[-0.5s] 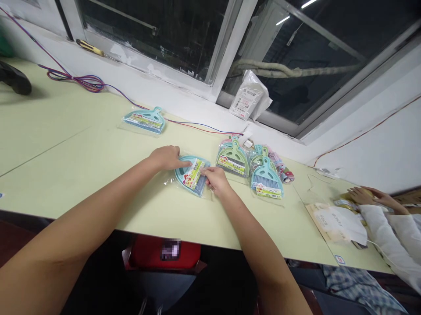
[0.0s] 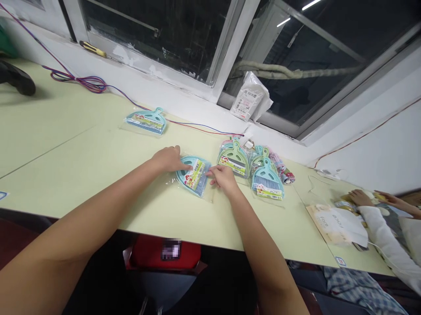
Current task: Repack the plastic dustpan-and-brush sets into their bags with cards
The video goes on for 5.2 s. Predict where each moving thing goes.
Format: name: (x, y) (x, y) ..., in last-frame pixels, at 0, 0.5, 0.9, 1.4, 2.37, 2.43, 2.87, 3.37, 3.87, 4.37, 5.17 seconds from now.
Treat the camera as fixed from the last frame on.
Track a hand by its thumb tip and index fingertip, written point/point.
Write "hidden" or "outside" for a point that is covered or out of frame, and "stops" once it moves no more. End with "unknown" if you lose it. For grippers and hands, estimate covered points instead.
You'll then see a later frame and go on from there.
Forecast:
bagged blue dustpan and brush set: (193, 174) (192, 173) (192, 173) (189, 172) (185, 171) (183, 171) (176, 169) (152, 160) (136, 134) (146, 126) (141, 122)
colourful printed label card: (232, 165) (232, 165) (232, 165) (232, 165) (232, 165) (232, 165) (232, 165) (232, 165) (232, 165) (232, 165) (224, 163)
left hand: (192, 169)/(180, 154) (174, 159)/(172, 161) (174, 159)/(172, 161) (167, 158)/(168, 159) (161, 156)/(162, 157) (161, 155)/(162, 156) (157, 150)/(154, 151) (132, 137)/(134, 135) (139, 114)/(146, 112) (153, 110)/(157, 107) (195, 161)/(198, 163)
right hand: (211, 169)/(209, 170) (213, 179)/(218, 188) (215, 174)/(219, 182) (216, 174)/(218, 178) (209, 176)/(216, 173) (208, 176)/(215, 174) (196, 183)/(205, 180) (194, 183)/(202, 182) (195, 182)/(202, 183) (196, 180)/(204, 183) (224, 170)/(225, 162)

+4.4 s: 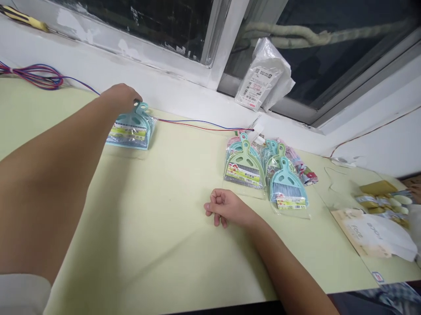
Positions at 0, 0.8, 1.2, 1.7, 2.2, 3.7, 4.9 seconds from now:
bagged blue dustpan and brush set: (130, 129) (115, 133) stops
green dustpan: (245, 168) (245, 166) (245, 168) (216, 198) (196, 195) (206, 182) (222, 170)
green brush with grey bristles: (245, 165) (245, 164) (245, 165) (218, 193) (194, 192) (203, 180) (219, 168)
clear plastic bag: (245, 171) (244, 168) (245, 169) (215, 201) (196, 201) (204, 184) (181, 156)
colourful printed label card: (244, 174) (234, 171) (253, 178) (226, 205) (193, 200) (212, 185) (227, 173)
left hand: (136, 107)/(141, 102) (200, 179)/(202, 179) (194, 180)/(199, 179) (186, 161)/(186, 160) (180, 167)/(189, 155) (178, 155)/(180, 155) (158, 145)/(154, 144)
right hand: (204, 207)/(214, 206) (235, 181)/(235, 170) (229, 177)/(224, 176) (194, 212)/(188, 215) (206, 201)/(195, 202) (221, 178)/(222, 181) (236, 171)/(237, 171)

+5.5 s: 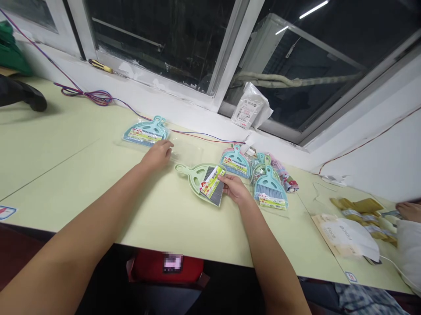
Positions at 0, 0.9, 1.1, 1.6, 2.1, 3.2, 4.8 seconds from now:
green dustpan: (206, 182) (203, 187) (200, 188) (201, 191) (200, 192) (194, 200) (188, 185)
green brush with grey bristles: (204, 180) (202, 186) (199, 187) (200, 190) (199, 191) (209, 203) (224, 201)
colourful printed label card: (212, 181) (221, 181) (230, 187) (222, 187) hidden hidden (227, 182)
left hand: (171, 151)/(173, 150) (193, 174)/(187, 176) (191, 175)/(182, 180) (191, 179)/(182, 182) (191, 169)/(185, 177) (207, 167)/(205, 171) (189, 155)/(188, 160)
right hand: (218, 176)/(218, 178) (227, 178)/(226, 178) (232, 179)/(232, 181) (228, 182)/(228, 179) (207, 184)/(203, 180) (205, 185)/(210, 183) unknown

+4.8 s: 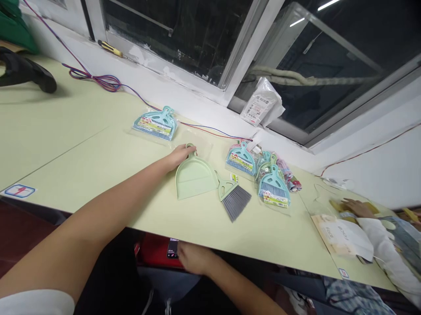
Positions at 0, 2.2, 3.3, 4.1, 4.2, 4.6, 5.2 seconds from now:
green dustpan: (195, 178) (186, 182) (186, 182) (186, 184) (186, 184) (186, 185) (193, 198)
green brush with grey bristles: (230, 195) (231, 197) (230, 198) (229, 194) (229, 195) (229, 195) (204, 202)
left hand: (198, 148)/(197, 153) (164, 127)/(162, 135) (179, 141)/(171, 148) (182, 150)/(176, 155) (182, 150)/(177, 155) (186, 151)/(178, 157) (194, 162)/(183, 168)

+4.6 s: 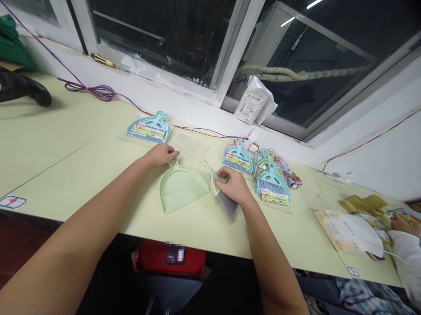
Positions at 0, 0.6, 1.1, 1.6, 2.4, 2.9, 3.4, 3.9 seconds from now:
green dustpan: (182, 187) (189, 200) (196, 203) (197, 201) (198, 187) (209, 166) (224, 164) (223, 165)
green brush with grey bristles: (223, 194) (198, 203) (195, 203) (195, 202) (198, 185) (207, 165) (222, 163) (221, 164)
left hand: (179, 153)/(172, 160) (188, 164)/(177, 170) (191, 175)/(186, 178) (194, 174)/(190, 177) (185, 167)/(186, 167) (187, 149)/(187, 152) (192, 157)/(192, 151) (198, 167)/(195, 162)
right hand: (220, 181)/(218, 178) (197, 189)/(196, 187) (193, 189)/(194, 187) (194, 187)/(196, 186) (219, 170)/(217, 168) (222, 165)/(222, 168) (233, 164)/(234, 166) (231, 165)/(233, 167)

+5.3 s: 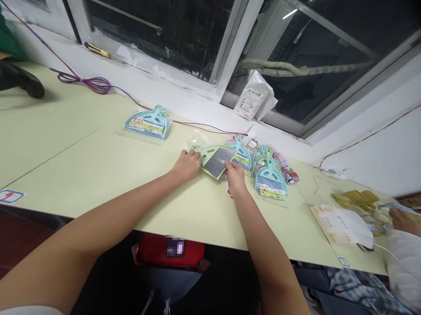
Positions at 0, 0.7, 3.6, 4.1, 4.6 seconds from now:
green dustpan: (216, 160) (219, 159) (203, 157) (205, 158) (207, 158)
green brush with grey bristles: (214, 159) (218, 158) (202, 156) (204, 157) (205, 157)
clear plastic bag: (197, 144) (206, 150) (197, 156) (199, 157) (200, 158)
left hand: (197, 163)/(200, 163) (210, 172)/(212, 169) (181, 138)/(180, 142) stops

